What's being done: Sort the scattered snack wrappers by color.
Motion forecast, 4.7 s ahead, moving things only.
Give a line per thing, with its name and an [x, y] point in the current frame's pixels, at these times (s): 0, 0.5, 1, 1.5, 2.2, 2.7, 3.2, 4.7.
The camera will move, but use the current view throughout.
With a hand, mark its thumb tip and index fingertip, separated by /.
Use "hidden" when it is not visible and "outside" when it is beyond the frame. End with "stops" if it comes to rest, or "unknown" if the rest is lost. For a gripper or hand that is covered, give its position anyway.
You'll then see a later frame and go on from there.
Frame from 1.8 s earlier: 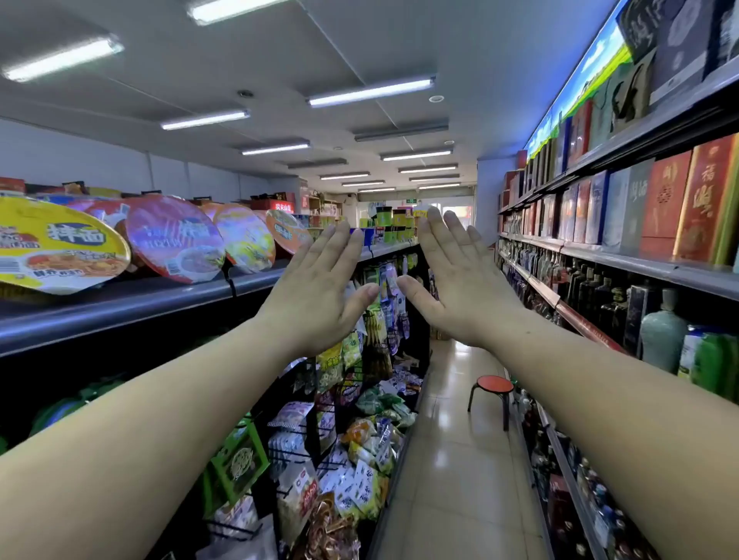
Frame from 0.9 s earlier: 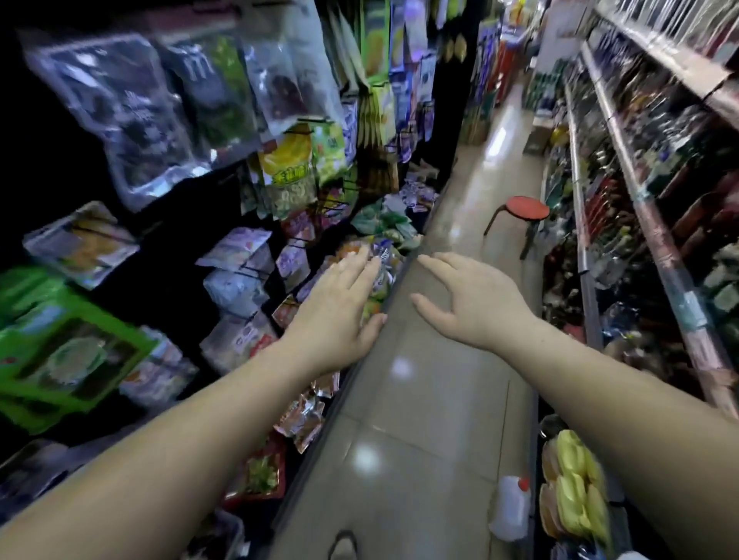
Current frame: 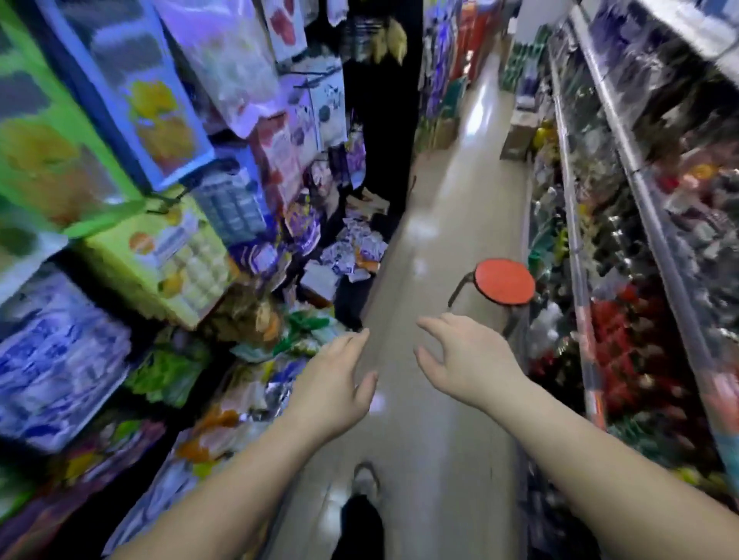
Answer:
left hand: [372, 374]/[362, 333] [437, 178]/[427, 163] [399, 143]/[385, 136] [398, 137]/[381, 145] [396, 216]/[383, 216] [392, 219]/[378, 217] [378, 233]/[362, 230] [364, 236]/[357, 232]
right hand: [419, 351]/[420, 325] [464, 158]/[460, 148] [415, 118]/[407, 117] [402, 125]/[390, 126] [394, 208]/[386, 208] [390, 208]/[383, 210] [374, 225]/[367, 228] [376, 232]/[371, 228]

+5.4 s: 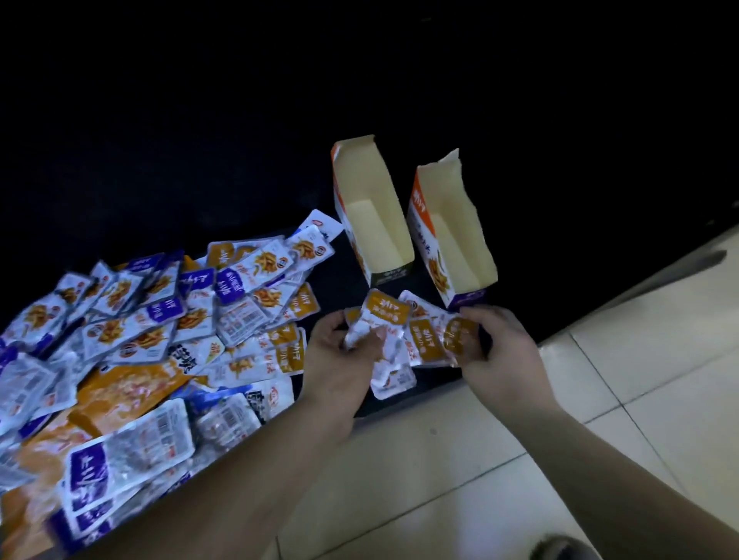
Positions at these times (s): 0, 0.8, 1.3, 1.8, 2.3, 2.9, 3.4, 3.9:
orange and white snack packets: [379, 326] [421, 316] [431, 294] [427, 289] stops
orange and white snack packets: [436, 335] [467, 314] [481, 307] [469, 313] [469, 313] hidden hidden hidden
purple and white snack packets: [129, 453] [129, 453] [129, 453] [129, 453] [62, 433] [0, 463] [45, 475] [87, 453]
left hand: [383, 333]/[366, 317] [410, 378]/[422, 329] [353, 370]/[360, 336] [193, 457]/[147, 364] [132, 426]/[114, 370] [57, 412]/[47, 421] [98, 466]/[54, 487] [124, 451]/[87, 443]
right hand: [469, 349]/[459, 312] [446, 371]/[446, 335] [413, 365]/[413, 350] [193, 417]/[195, 340] [180, 432]/[195, 360] [117, 487]/[152, 408] [176, 450]/[171, 399] [177, 464]/[192, 404]

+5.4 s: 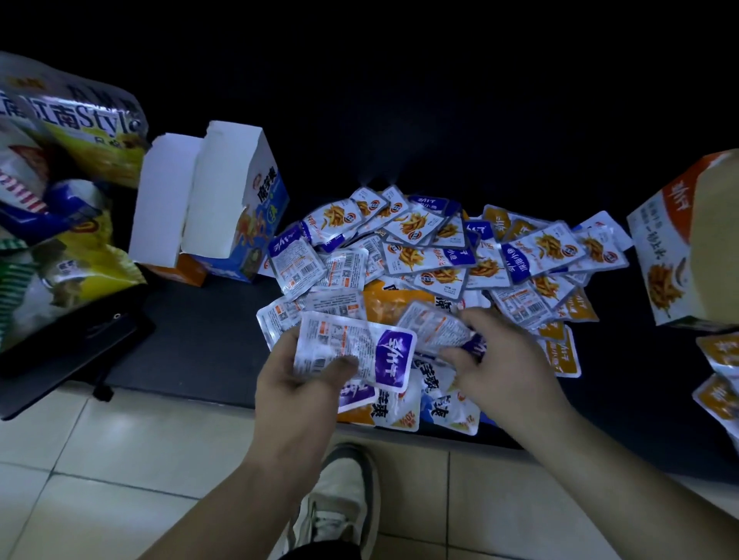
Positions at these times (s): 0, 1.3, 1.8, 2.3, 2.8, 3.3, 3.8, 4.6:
purple and white snack packets: [353, 352] outside outside outside outside outside hidden hidden
purple and white snack packet: [441, 331] outside outside outside outside outside outside hidden
orange and white snack packets: hidden hidden hidden [524, 316] [532, 324] [485, 277] [550, 284] [670, 416]
purple and orange snack packets: [540, 251] [540, 251] [540, 251] [540, 251] [570, 288] [556, 322] [705, 338] outside
left hand: [354, 357]/[340, 322] outside [668, 420]/[696, 402] [498, 383]/[496, 340] [498, 323]/[494, 333] [473, 275]/[463, 292] [543, 275]/[516, 292] [668, 395]/[615, 396]
right hand: [448, 345]/[450, 324] outside [693, 429]/[687, 394] [543, 357]/[571, 281] [572, 356]/[586, 305] [578, 346]/[572, 293] [715, 369]/outside outside

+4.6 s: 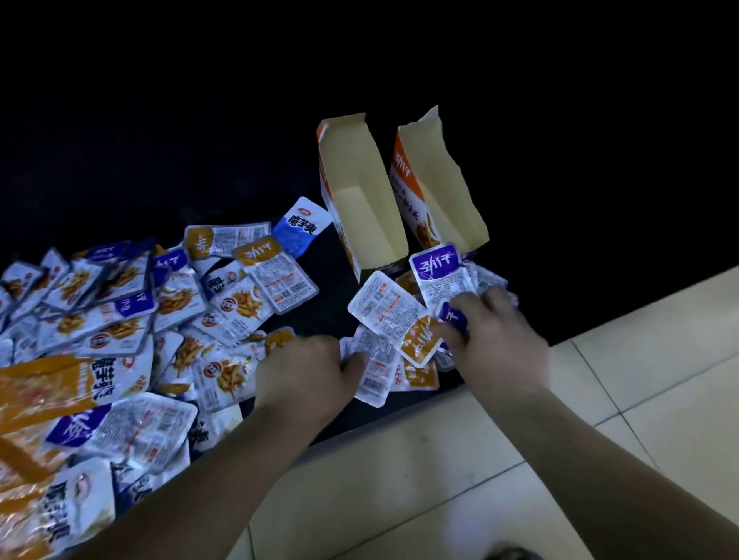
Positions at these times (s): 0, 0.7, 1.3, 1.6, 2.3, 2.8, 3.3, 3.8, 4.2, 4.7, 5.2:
open orange and white carton with dark end: [361, 194] [361, 194] [361, 194] [368, 201] [384, 194] stops
orange and white snack packets: [372, 364] [362, 387] [376, 364] [376, 364] hidden hidden hidden hidden hidden hidden hidden
purple and orange snack packets: [439, 289] [404, 311] [397, 304] [396, 314] hidden hidden hidden hidden hidden hidden hidden
orange and white snack packets: [277, 274] [277, 274] [277, 274] [277, 274] [277, 274] [271, 293] [231, 335] [252, 344] [241, 310] [291, 306] [453, 300]
orange and white snack packet: [242, 367] [242, 367] [242, 367] [242, 367] [242, 367] [242, 367] [242, 367] [229, 392] [170, 336] [202, 331] [384, 321]
left hand: [367, 346]/[327, 369] [354, 397]/[371, 351] [330, 298]/[328, 256] [350, 275]/[344, 241] [271, 378]/[273, 323] [192, 399]/[179, 322] [164, 392]/[166, 333] [214, 378]/[221, 323] [146, 320]/[110, 273] [137, 295]/[125, 275] [327, 300]/[332, 288]
right hand: [439, 328]/[460, 304] [430, 349]/[431, 322] [393, 353]/[388, 303] [400, 350]/[389, 314] [336, 356]/[329, 323] [235, 273]/[254, 239] [208, 304]/[224, 263] [232, 350]/[253, 287] [227, 312]/[211, 300] [266, 300]/[272, 272] [459, 282]/[469, 271]

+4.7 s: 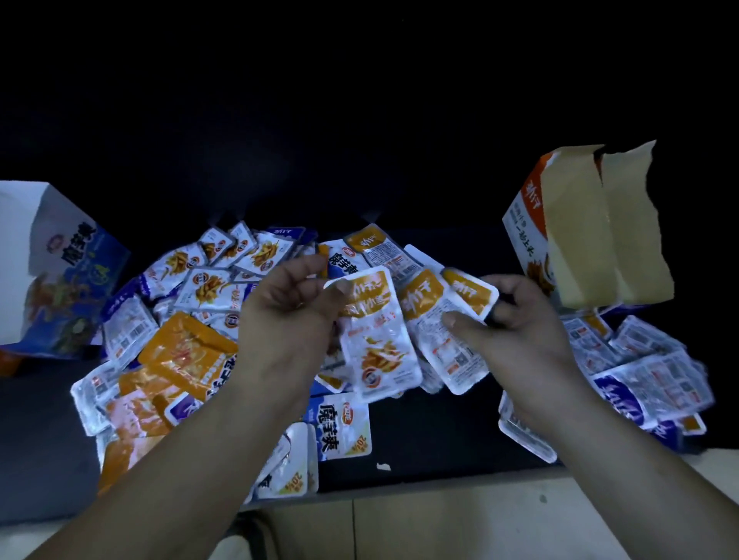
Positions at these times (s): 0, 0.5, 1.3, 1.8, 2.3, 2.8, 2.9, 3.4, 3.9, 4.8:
orange and white snack packets: [448, 326] [637, 365] [642, 341] stops
orange and white snack packet: [374, 333] [539, 365] [630, 373] stops
orange and purple snack packets: hidden [333, 320] [333, 320] [333, 320] [344, 330] [316, 311] [337, 325] [410, 328] [438, 331] [494, 312]
orange and white snack packet: [381, 251] [381, 251] [381, 251] [381, 251] [388, 291] [406, 299] [423, 306] [450, 347] [480, 329] [493, 264]
left hand: [343, 290]/[335, 268] [505, 333]/[512, 322] [454, 383]/[460, 355] [351, 396]/[352, 360] [327, 367]/[332, 330] [289, 292]/[291, 330] [308, 303]/[312, 333] [430, 332]/[421, 323] [466, 354]/[460, 320] [341, 387]/[318, 342]
right hand: [454, 321]/[465, 295] [672, 354]/[691, 345] [538, 371]/[531, 345] [375, 318]/[384, 268] [385, 323]/[383, 322] [409, 307]/[410, 260] [430, 303]/[424, 267] [465, 346]/[468, 305] [499, 326]/[503, 273] [407, 358]/[397, 321]

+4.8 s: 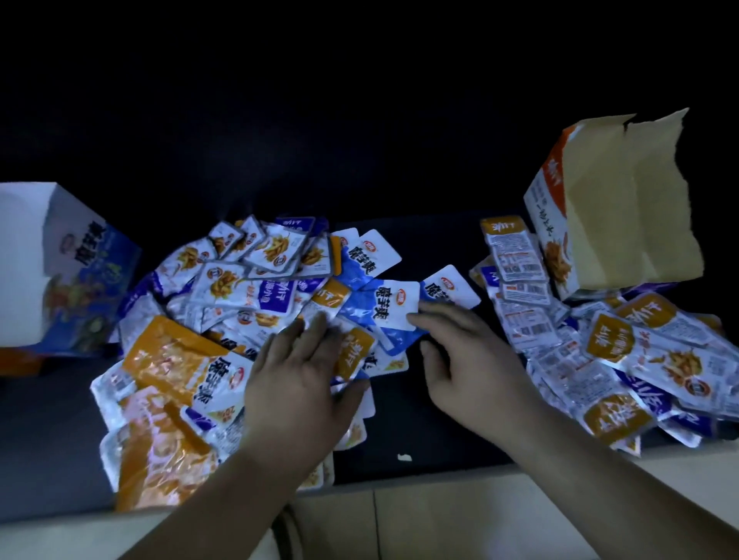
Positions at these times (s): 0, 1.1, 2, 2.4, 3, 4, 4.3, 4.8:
orange and white snack packet: [350, 352] [572, 339] [534, 341] [534, 341] [534, 341] [534, 341] [534, 341] hidden
large orange konjac snack packet: [191, 366] [191, 366] [197, 361] [205, 362] [159, 363] stops
purple and white snack packets: [245, 289] [245, 289] [245, 289] [245, 289] [278, 292] [362, 324] [381, 345] [528, 366]
purple and white snack packet: hidden hidden hidden hidden hidden [326, 396] [331, 394] [397, 342]
left hand: [359, 380]/[334, 335] [416, 406]/[418, 384] [230, 471]/[181, 398] [211, 437]/[174, 373] [301, 317]/[276, 234] [302, 396]/[275, 349] [307, 381]/[297, 351] [370, 342]/[372, 299]
right hand: [425, 350]/[414, 312] [550, 367]/[558, 323] [311, 441]/[317, 375] [269, 405]/[274, 357] [324, 337]/[338, 283] [361, 332]/[360, 279] [390, 351]/[383, 280] [542, 369]/[558, 286]

